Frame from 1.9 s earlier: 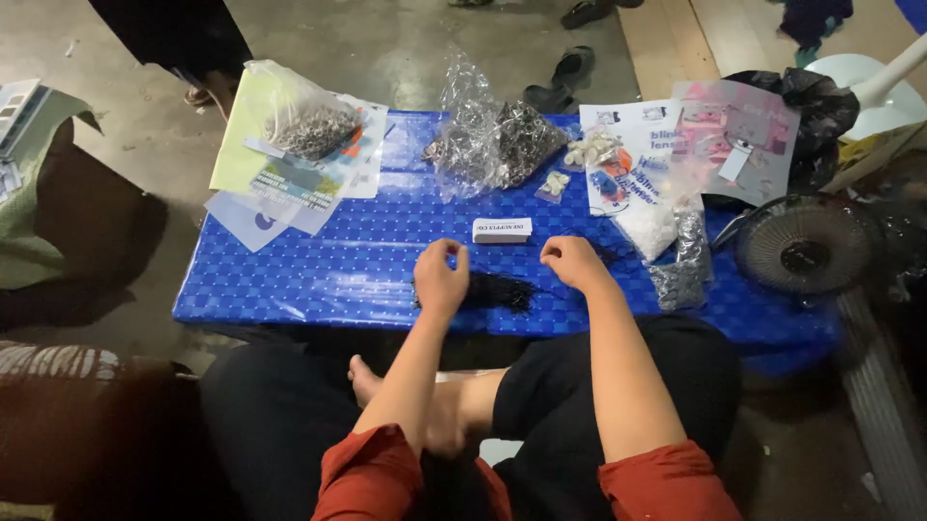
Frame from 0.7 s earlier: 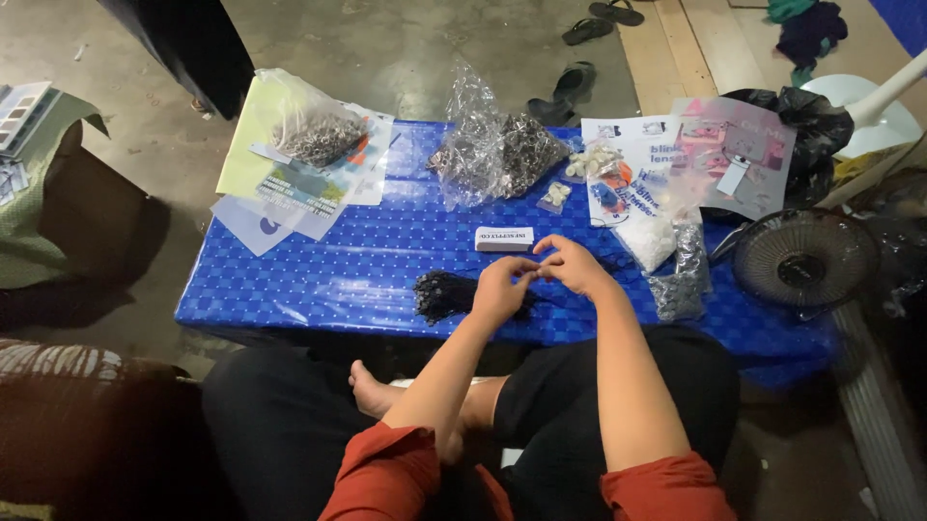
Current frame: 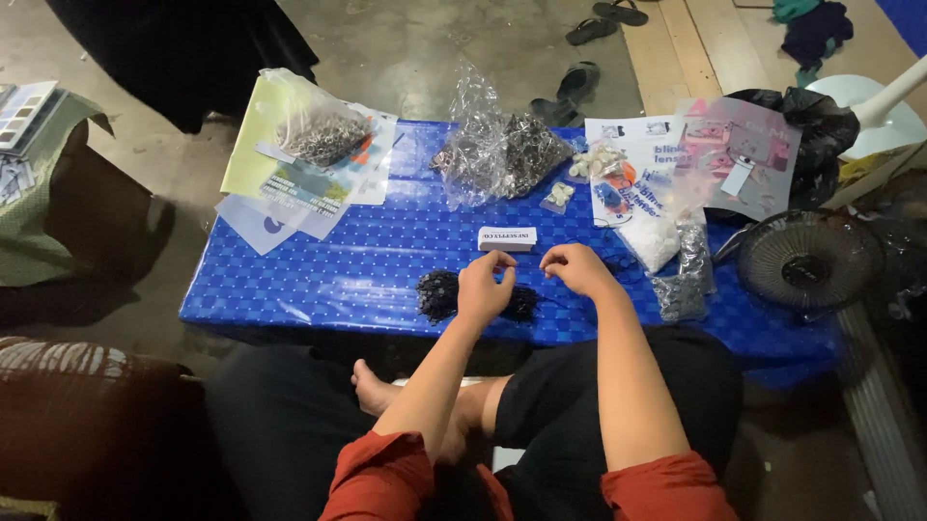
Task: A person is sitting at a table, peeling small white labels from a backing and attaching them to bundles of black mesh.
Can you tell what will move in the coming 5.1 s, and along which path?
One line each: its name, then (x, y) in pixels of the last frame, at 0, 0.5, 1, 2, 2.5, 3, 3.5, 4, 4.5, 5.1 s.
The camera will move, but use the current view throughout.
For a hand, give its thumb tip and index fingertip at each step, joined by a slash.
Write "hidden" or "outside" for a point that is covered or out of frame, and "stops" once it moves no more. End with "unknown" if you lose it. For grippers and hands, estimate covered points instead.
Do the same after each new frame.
thin black cord: (530, 268) (520, 257) (501, 259) hidden hidden hidden hidden hidden hidden hidden
thin black cord: hidden hidden hidden (554, 278) (554, 266) (516, 288) (501, 303) (488, 282) hidden hidden
left hand: (510, 272)/(513, 267) (479, 266)/(481, 262) (454, 266)/(457, 262) (419, 286)/(424, 275) (427, 286)/(430, 275) (494, 303)/(501, 298) (499, 304)/(499, 298) (454, 290)/(456, 286) (440, 292)/(443, 288) (439, 291)/(447, 286)
right hand: (547, 268)/(539, 271) (560, 262)/(551, 264) (561, 261)/(552, 261) (564, 281)/(560, 276) (550, 250)/(554, 254) (513, 283)/(519, 286) (502, 301)/(499, 305) (527, 278)/(520, 281) (539, 279)/(534, 280) (572, 279)/(570, 273)

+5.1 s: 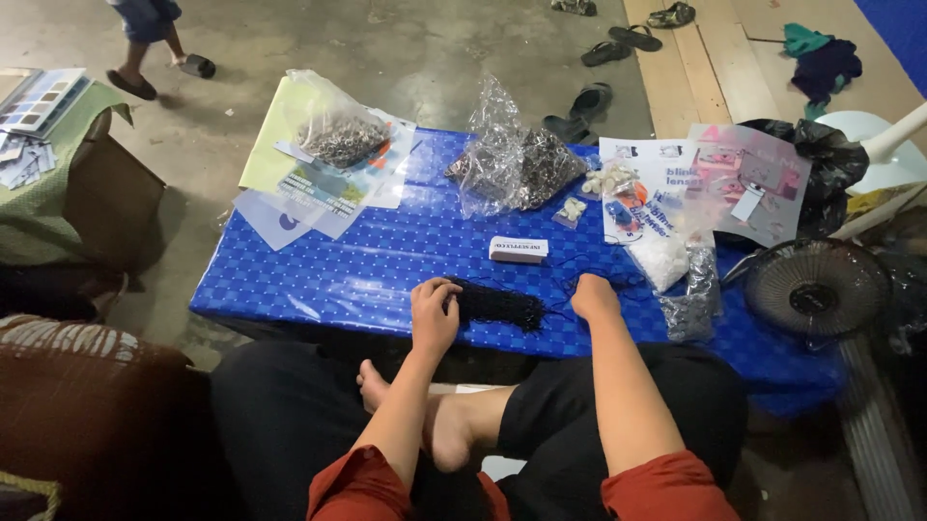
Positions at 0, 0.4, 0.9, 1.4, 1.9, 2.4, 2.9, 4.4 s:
thin black cord: hidden (571, 287) (522, 295) (508, 307) (492, 290) (489, 298) hidden hidden
left hand: (451, 298)/(459, 293) (454, 299)/(462, 294) (500, 313)/(506, 297) (509, 313)/(509, 303) (461, 292)/(458, 291) (443, 302)/(440, 301) (440, 306)/(438, 291) (444, 305)/(448, 299)
right hand: (581, 295)/(579, 288) (583, 282)/(580, 278) (524, 293)/(520, 285) (509, 307)/(509, 312) (523, 298)/(527, 300) (534, 306)/(538, 313) (560, 300)/(557, 291) (569, 283)/(563, 273)

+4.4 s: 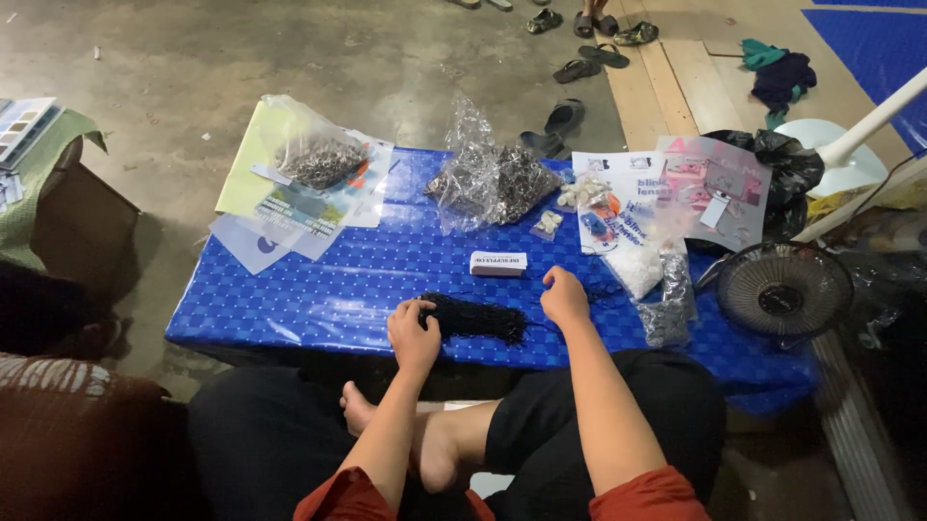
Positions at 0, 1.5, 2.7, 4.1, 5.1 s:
thin black cord: (547, 287) (516, 292) (472, 303) hidden hidden
thin black cord: hidden hidden hidden (542, 280) (465, 300)
left hand: (429, 320)/(433, 313) (516, 293)/(513, 288) (424, 310)/(422, 307) (466, 319)/(471, 308) (426, 305)/(430, 302)
right hand: (551, 292)/(545, 283) (519, 292)/(511, 278) (522, 304)/(518, 304) (538, 261)/(536, 261) (496, 312)/(495, 311)

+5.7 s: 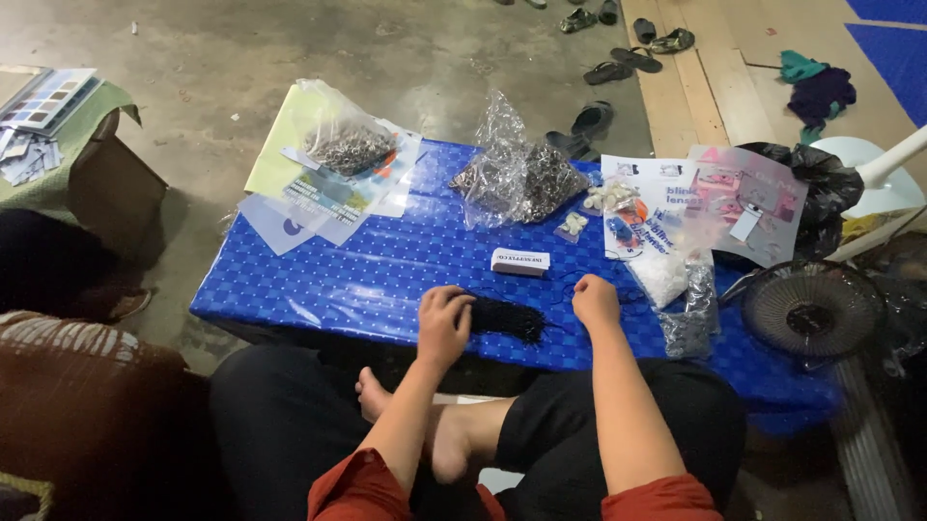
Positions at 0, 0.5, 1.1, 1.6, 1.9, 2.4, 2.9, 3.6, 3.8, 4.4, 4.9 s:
thin black cord: hidden hidden (545, 280) (510, 274) (491, 293) hidden hidden hidden hidden hidden hidden
thin black cord: hidden hidden hidden hidden hidden (579, 297) (570, 296) (541, 298) (537, 290) (522, 274) (494, 299)
left hand: (465, 306)/(471, 302) (504, 333)/(513, 329) (547, 282)/(546, 274) (475, 266)/(476, 261) (446, 289)/(446, 285) (454, 303)/(461, 298) (502, 339)/(511, 338) (539, 301)/(536, 295) (532, 290)/(533, 286) (472, 275)/(474, 270) (445, 302)/(449, 298)
right hand: (581, 295)/(574, 290) (573, 293)/(568, 300) (547, 272)/(547, 262) (549, 278)/(542, 277) (538, 298)/(533, 297) (590, 288)/(585, 287) (583, 305)/(584, 305) (546, 286)/(543, 294) (545, 292)/(538, 280) (570, 276)/(567, 275) (537, 309)/(534, 308)

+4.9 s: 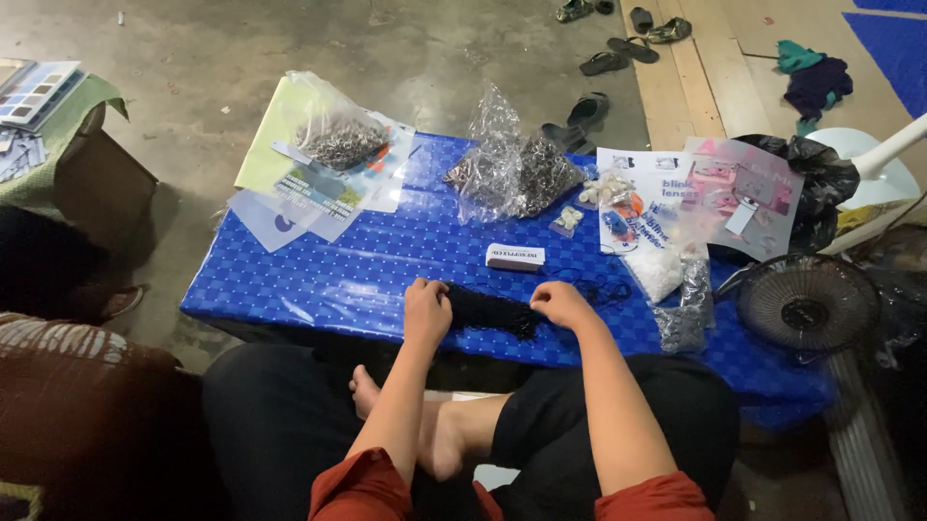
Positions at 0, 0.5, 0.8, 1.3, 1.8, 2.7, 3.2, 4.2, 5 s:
thin black cord: hidden (570, 285) (564, 286) (568, 282) (552, 280) (500, 277) (493, 295) hidden hidden
left hand: (440, 299)/(444, 295) (460, 297)/(465, 289) (469, 301)/(474, 295) (485, 298)/(491, 293) (550, 278)/(551, 263) (454, 282)/(457, 272) (447, 299)/(451, 294) (470, 313)/(469, 289) (475, 317)/(482, 306)
right hand: (532, 305)/(529, 304) (580, 285)/(575, 284) (572, 296)/(572, 297) (576, 270)/(574, 270) (554, 263)/(553, 264) (542, 269)/(542, 262) (531, 293)/(533, 291) (569, 292)/(565, 286) (560, 262)/(560, 260)

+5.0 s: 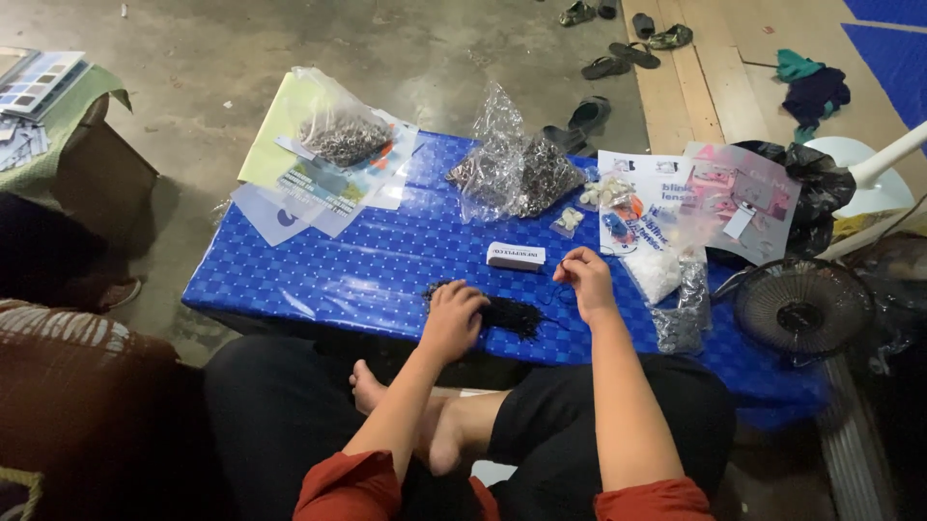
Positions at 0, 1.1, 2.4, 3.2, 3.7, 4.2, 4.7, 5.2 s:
thin black cord: (559, 284) (511, 294) hidden hidden hidden hidden hidden hidden
thin black cord: hidden hidden (580, 286) (587, 274) (507, 298) (494, 300) (490, 286) (489, 290)
left hand: (478, 317)/(486, 306) (508, 298)/(510, 287) (433, 298)/(434, 284) (468, 316)/(479, 311) (486, 310)/(489, 303) (487, 304)/(487, 299) (446, 288)/(447, 283) (444, 289)/(443, 283)
right hand: (564, 264)/(564, 261) (512, 291)/(507, 292) (597, 279)/(591, 277) (588, 256)/(592, 255) (510, 296)/(506, 285) (504, 299)/(499, 292) (534, 289)/(528, 284) (538, 293)/(532, 290)

